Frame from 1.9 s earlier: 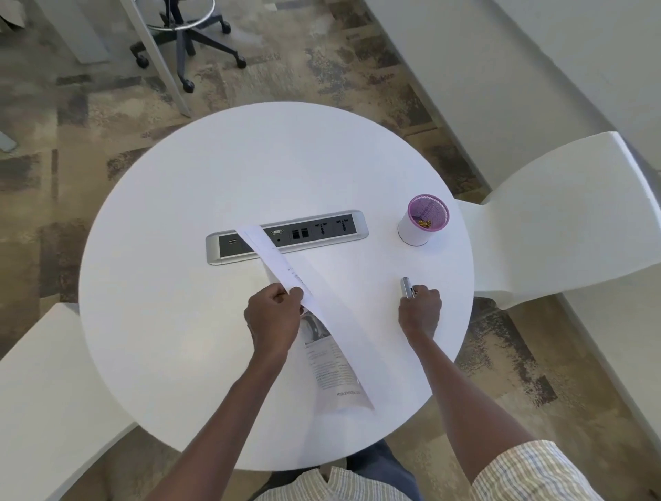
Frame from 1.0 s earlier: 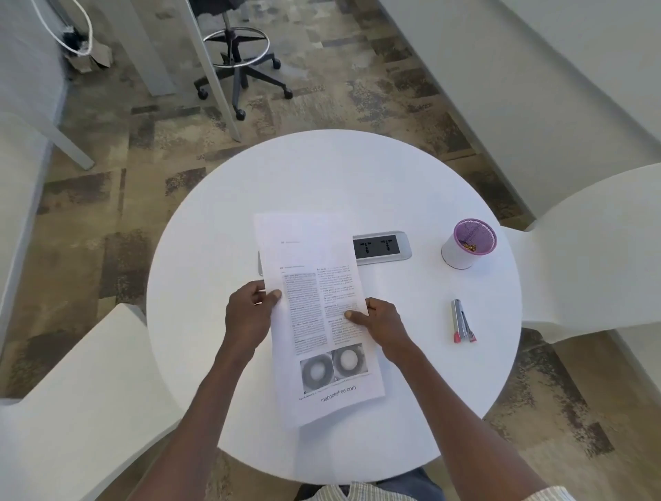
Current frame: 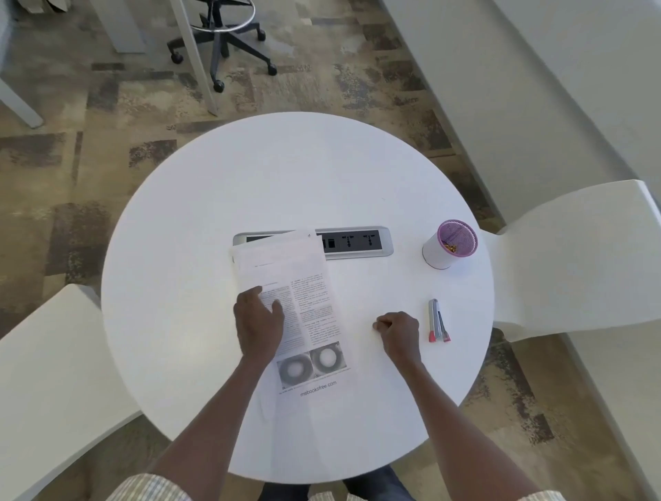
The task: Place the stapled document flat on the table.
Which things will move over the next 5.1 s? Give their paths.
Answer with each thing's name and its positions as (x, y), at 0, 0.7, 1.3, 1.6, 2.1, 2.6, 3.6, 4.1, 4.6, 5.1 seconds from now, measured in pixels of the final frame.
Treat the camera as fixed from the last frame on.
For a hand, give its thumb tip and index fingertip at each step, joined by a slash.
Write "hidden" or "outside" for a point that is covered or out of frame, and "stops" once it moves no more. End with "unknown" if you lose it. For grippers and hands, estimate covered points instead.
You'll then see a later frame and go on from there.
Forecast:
printed paper document: (294, 320) (307, 311) (307, 311) (307, 311) (307, 311) (307, 311) (307, 311) (307, 311) (307, 311) (297, 308)
left hand: (275, 303)/(260, 291) (333, 295)/(327, 276) (371, 287)/(365, 267) (369, 286)/(365, 267) (367, 286)/(365, 269) (366, 287)/(365, 269) (368, 289)/(365, 270) (369, 288)/(365, 270) (299, 301)/(276, 276) (289, 309)/(243, 280)
right hand: (381, 331)/(393, 336) (377, 318)/(377, 330) (402, 298)/(394, 294) (400, 295)/(397, 300) (400, 294)/(394, 299) (400, 292)/(402, 300) (474, 244)/(461, 242) (455, 246)/(449, 254) (362, 288)/(363, 278) (320, 292)/(330, 279)

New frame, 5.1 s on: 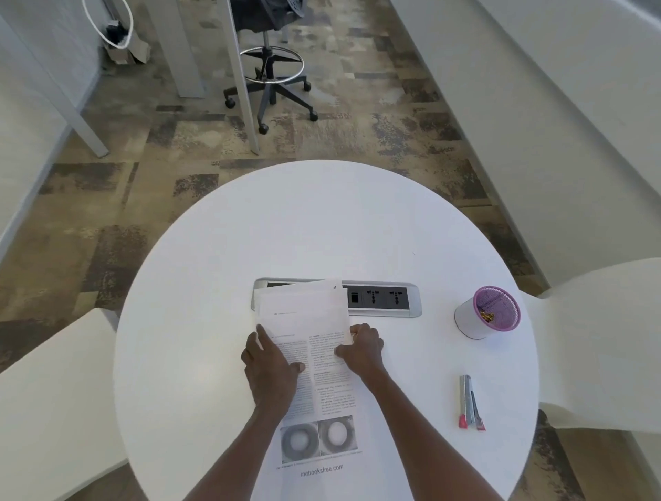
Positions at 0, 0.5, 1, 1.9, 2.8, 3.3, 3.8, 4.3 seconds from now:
printed paper document: (310, 372) (304, 378) (325, 353) (367, 360) (368, 380) (364, 368) (355, 321) (389, 345)
left hand: (301, 366)/(257, 330) (301, 370)/(263, 332) (307, 324)/(297, 319) (333, 318)/(311, 308) (319, 321)/(293, 308) (314, 331)/(304, 319) (300, 313)/(292, 307) (286, 314)/(274, 301)
right hand: (337, 351)/(349, 337) (325, 358)/(330, 340) (349, 338)/(353, 328) (376, 327)/(389, 312) (385, 329)/(391, 313) (389, 352)/(394, 336) (416, 353)/(416, 340) (435, 346)/(436, 329)

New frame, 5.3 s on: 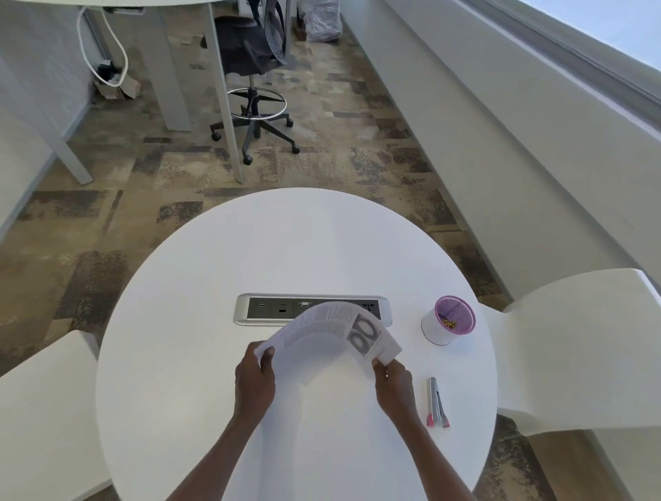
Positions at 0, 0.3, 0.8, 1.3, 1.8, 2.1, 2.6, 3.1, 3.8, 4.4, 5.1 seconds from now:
printed paper document: (328, 322) (323, 318) (306, 332) (323, 353) (328, 366) (329, 373) (331, 377) (331, 377) (338, 375) (338, 379) (339, 382)
small silver and red stapler: (436, 403) (436, 403) (436, 403) (436, 403) (436, 403) (436, 403) (439, 405) (436, 403) (409, 421) (395, 450) (387, 452)
left hand: (266, 351)/(270, 347) (260, 338)/(261, 347) (272, 367)/(272, 374) (316, 400)/(315, 393) (348, 438)/(346, 439) (357, 443)/(352, 449) (357, 445)/(354, 445) (357, 443)/(355, 445) (364, 430)/(362, 429) (364, 430)/(362, 434) (367, 434)/(366, 440)
right hand: (379, 362)/(377, 373) (388, 335)/(386, 341) (362, 361)/(364, 379) (350, 431)/(347, 431) (366, 438)/(359, 436) (373, 442)/(367, 442) (429, 429)/(450, 423) (426, 423)/(442, 429) (420, 400)/(411, 403) (387, 428)/(376, 435) (375, 433)/(371, 450)

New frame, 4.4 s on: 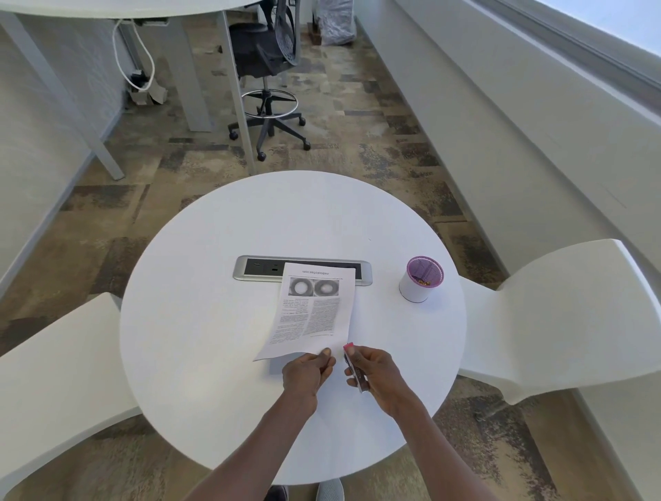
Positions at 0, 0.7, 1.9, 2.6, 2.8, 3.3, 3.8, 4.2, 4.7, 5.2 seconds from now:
printed paper document: (311, 312) (312, 315) (295, 312) (291, 288) (293, 273) (301, 286) (303, 304) (305, 335) (302, 344) (304, 344)
small silver and red stapler: (355, 368) (349, 371) (407, 354) (404, 350) stops
left hand: (331, 353)/(330, 357) (333, 356)/(333, 362) (298, 361)/(299, 363) (257, 312)/(263, 292) (256, 279)/(266, 263) (242, 239)/(249, 232) (248, 313)/(256, 306) (257, 347)/(264, 339) (247, 361)/(242, 353) (254, 359)/(245, 355)
right hand: (347, 346)/(341, 357) (337, 351)/(336, 368) (402, 358)/(409, 365) (369, 318)/(381, 301) (340, 295)/(360, 275) (320, 308)/(321, 300) (321, 331)/(322, 317) (336, 352)/(338, 340) (336, 361)/(341, 359) (336, 358)/(340, 353)

